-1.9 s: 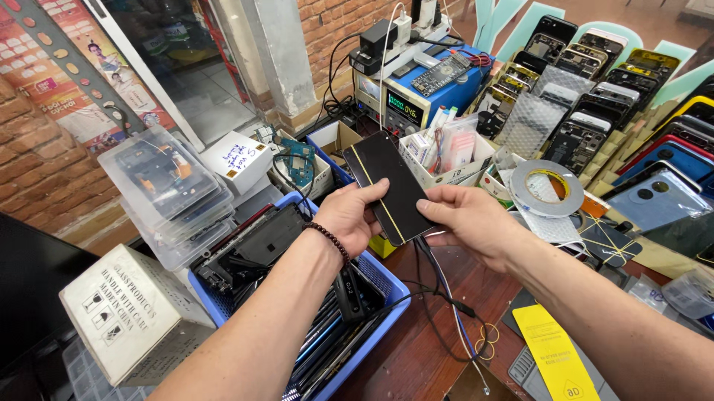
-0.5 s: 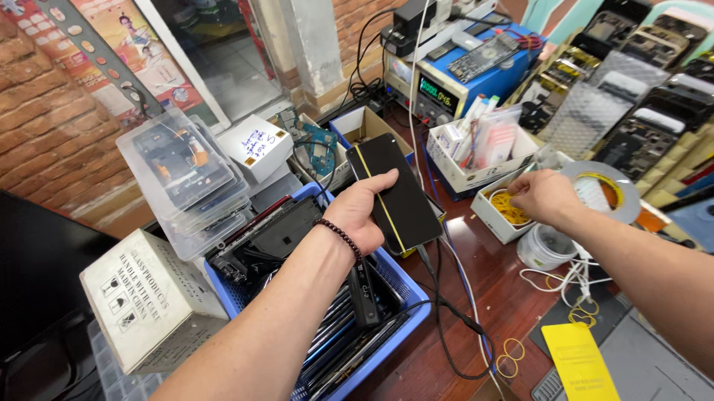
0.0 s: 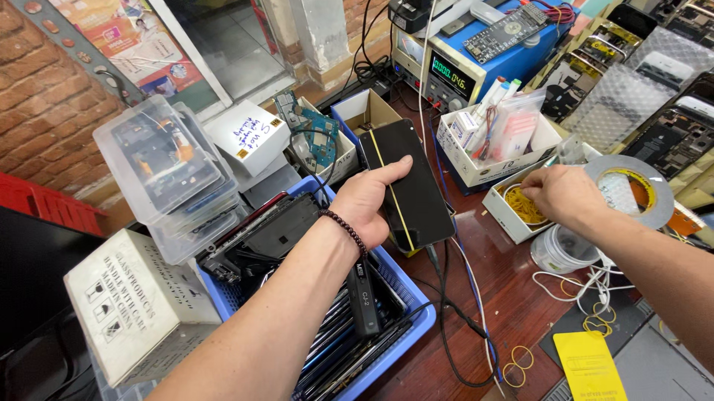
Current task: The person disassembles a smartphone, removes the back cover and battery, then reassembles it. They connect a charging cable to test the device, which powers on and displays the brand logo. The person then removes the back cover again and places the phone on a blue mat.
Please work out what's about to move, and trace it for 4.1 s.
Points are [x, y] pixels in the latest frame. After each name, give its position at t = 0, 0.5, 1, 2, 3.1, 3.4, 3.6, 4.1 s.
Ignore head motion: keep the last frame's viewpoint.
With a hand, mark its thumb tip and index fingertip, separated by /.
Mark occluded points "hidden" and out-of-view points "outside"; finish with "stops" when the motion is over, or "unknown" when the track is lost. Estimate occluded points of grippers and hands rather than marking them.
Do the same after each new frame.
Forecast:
black smartphone: [406, 186] [418, 191] [433, 193] [361, 180] [427, 258] [428, 233] [455, 229] [487, 237]
yellow rubber band: hidden [525, 187] [461, 104] [419, 247] [475, 214] [492, 168] [503, 141] [484, 146]
left hand: [406, 159]/[414, 163] [423, 160]/[429, 163] [452, 172]/[452, 161] [317, 131]/[404, 144] [435, 233]/[449, 239] [437, 205]/[451, 204] [466, 194]/[479, 193] [485, 176]/[499, 160]
right hand: [526, 192]/[526, 188] [532, 183]/[536, 183] [481, 105]/[477, 103] [430, 229]/[422, 234] [470, 202]/[470, 204] [539, 105]/[537, 108] [508, 143]/[508, 146] [502, 143]/[496, 147]

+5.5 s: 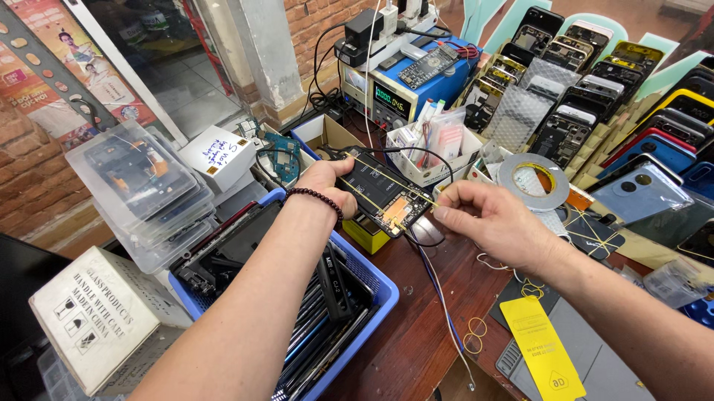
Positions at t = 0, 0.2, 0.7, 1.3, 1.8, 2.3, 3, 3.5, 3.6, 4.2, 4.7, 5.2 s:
black smartphone: [379, 190] [385, 190] [386, 190] [403, 187] [421, 190] [444, 170] [375, 157] [377, 163] [378, 162] [386, 160] [397, 163] [412, 173]
yellow rubber band: [396, 182] [398, 184] [402, 183] [410, 178] [425, 177] [446, 158] [387, 151] [389, 157] [390, 157] [399, 156] [404, 146] [423, 171]
left hand: [350, 156]/[355, 156] [352, 156]/[357, 156] [354, 159]/[361, 158] [365, 148]/[376, 147] [377, 166]/[387, 169] [412, 198]/[415, 160] [376, 153]/[395, 155] [382, 158]/[398, 160] [384, 162]/[399, 163] [403, 185]/[409, 172] [415, 200]/[412, 196] [424, 210]/[422, 206]
right hand: [439, 215]/[438, 218] [435, 219]/[438, 222] [442, 209]/[442, 210] [449, 211]/[449, 208] [473, 200]/[467, 203] [484, 149]/[468, 159] [430, 183]/[423, 179] [430, 182]/[424, 183] [433, 185]/[425, 186] [432, 199]/[425, 198] [409, 176]/[408, 167] [435, 168]/[425, 162]

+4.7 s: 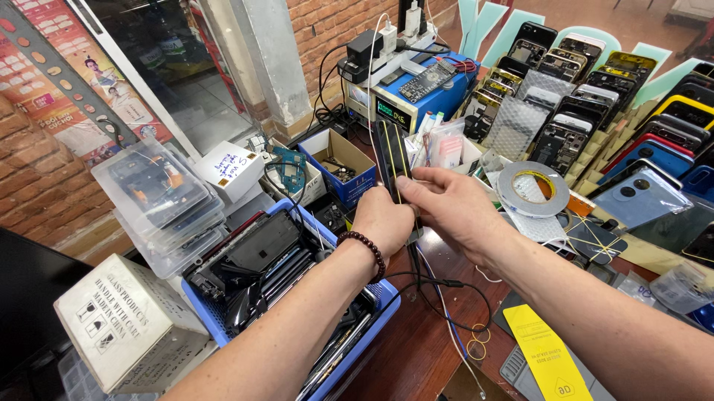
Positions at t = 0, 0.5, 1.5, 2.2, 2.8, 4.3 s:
black smartphone: [395, 173] [410, 182] [410, 206] [407, 208] [403, 191] [408, 183]
yellow rubber band: [402, 156] [421, 180] [420, 203] [417, 204] [406, 189] [415, 181]
left hand: [413, 207]/[411, 204] [422, 217]/[420, 213] [378, 157]/[377, 152] [372, 157]/[372, 160] [360, 147]/[360, 141] [389, 116]/[329, 120]
right hand: [406, 184]/[407, 176] [432, 176]/[423, 172] [429, 188]/[414, 186] [429, 191]/[421, 188] [411, 183]/[413, 180] [424, 165]/[423, 165]

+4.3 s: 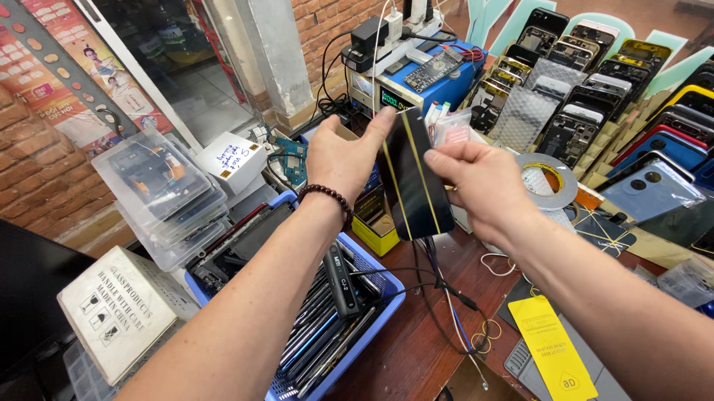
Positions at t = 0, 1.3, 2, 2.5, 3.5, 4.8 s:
black smartphone: [413, 174] [405, 171] [407, 169] [367, 175] [334, 190] [384, 189]
yellow rubber band: [421, 172] [416, 167] [419, 166] [375, 171] [325, 192] [375, 191]
left hand: [394, 104]/[332, 108] [390, 202]/[395, 195] [400, 224]/[397, 194] [369, 176]/[372, 181] [283, 173]/[347, 167] [377, 199]/[382, 178]
right hand: [429, 155]/[428, 155] [448, 203]/[441, 201] [440, 200]/[436, 203] [405, 207]/[404, 206] [381, 196]/[381, 196] [408, 183]/[398, 186]

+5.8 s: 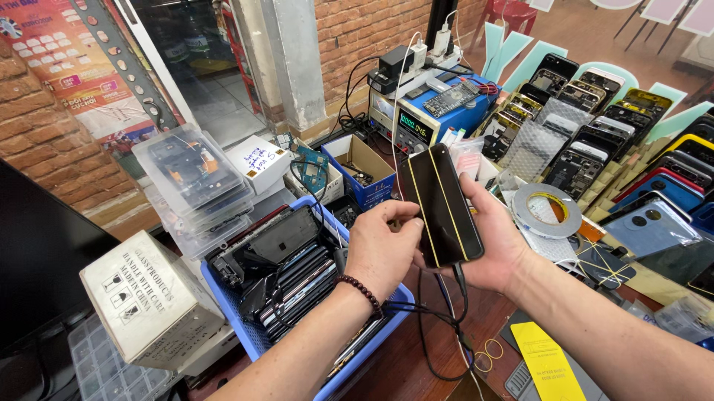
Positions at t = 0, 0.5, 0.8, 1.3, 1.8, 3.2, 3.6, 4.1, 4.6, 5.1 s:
black smartphone: [443, 206] [440, 210] [438, 212] [437, 210] [434, 213] [428, 213] [428, 207] [453, 179] stops
yellow rubber band: [447, 205] [449, 208] [447, 209] [446, 209] [444, 211] [436, 210] [437, 205] [463, 179] [463, 182] [467, 184]
black charging cable: [464, 305] [464, 305] [464, 305] [464, 305] [464, 305] [464, 305] [464, 305] [426, 289] [424, 290] [430, 295]
left hand: [420, 220]/[422, 215] [404, 197]/[410, 198] [401, 199]/[415, 200] [403, 201]/[410, 198] [401, 203]/[406, 203] [395, 203]/[399, 203] [393, 199]/[398, 201] [449, 248]/[441, 253] [443, 242]/[438, 250] [446, 238]/[441, 248]
right hand: [465, 176]/[418, 201] [458, 181]/[411, 202] [455, 182]/[409, 205] [453, 181]/[408, 205] [455, 186]/[408, 210] [445, 185]/[400, 210] [446, 179]/[399, 202] [474, 141]/[429, 168] [460, 153]/[430, 172] [456, 159]/[429, 173]

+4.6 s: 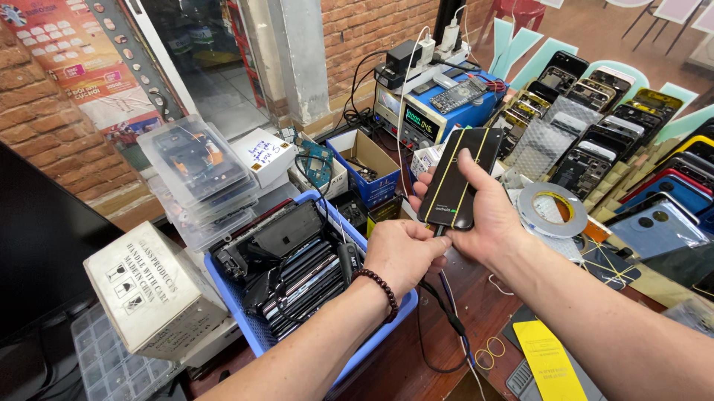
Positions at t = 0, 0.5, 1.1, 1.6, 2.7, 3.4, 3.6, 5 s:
black smartphone: [461, 178] [462, 181] [460, 179] [463, 181] [469, 184] [468, 169] [466, 166] [399, 203]
yellow rubber band: [470, 179] [473, 181] [469, 179] [473, 183] [477, 192] [478, 172] [477, 169] [393, 203]
left hand: [448, 239]/[443, 247] [452, 235]/[446, 246] [445, 248]/[421, 246] [452, 247]/[431, 249] [439, 217]/[451, 224] [442, 217]/[451, 226] [440, 215]/[450, 223] [390, 200]/[401, 203]
right hand: [467, 150]/[437, 168] [463, 156]/[436, 170] [460, 156]/[433, 171] [464, 160]/[436, 169] [476, 157]/[454, 156] [467, 148]/[442, 155] [460, 147]/[439, 152] [402, 222]/[411, 192]

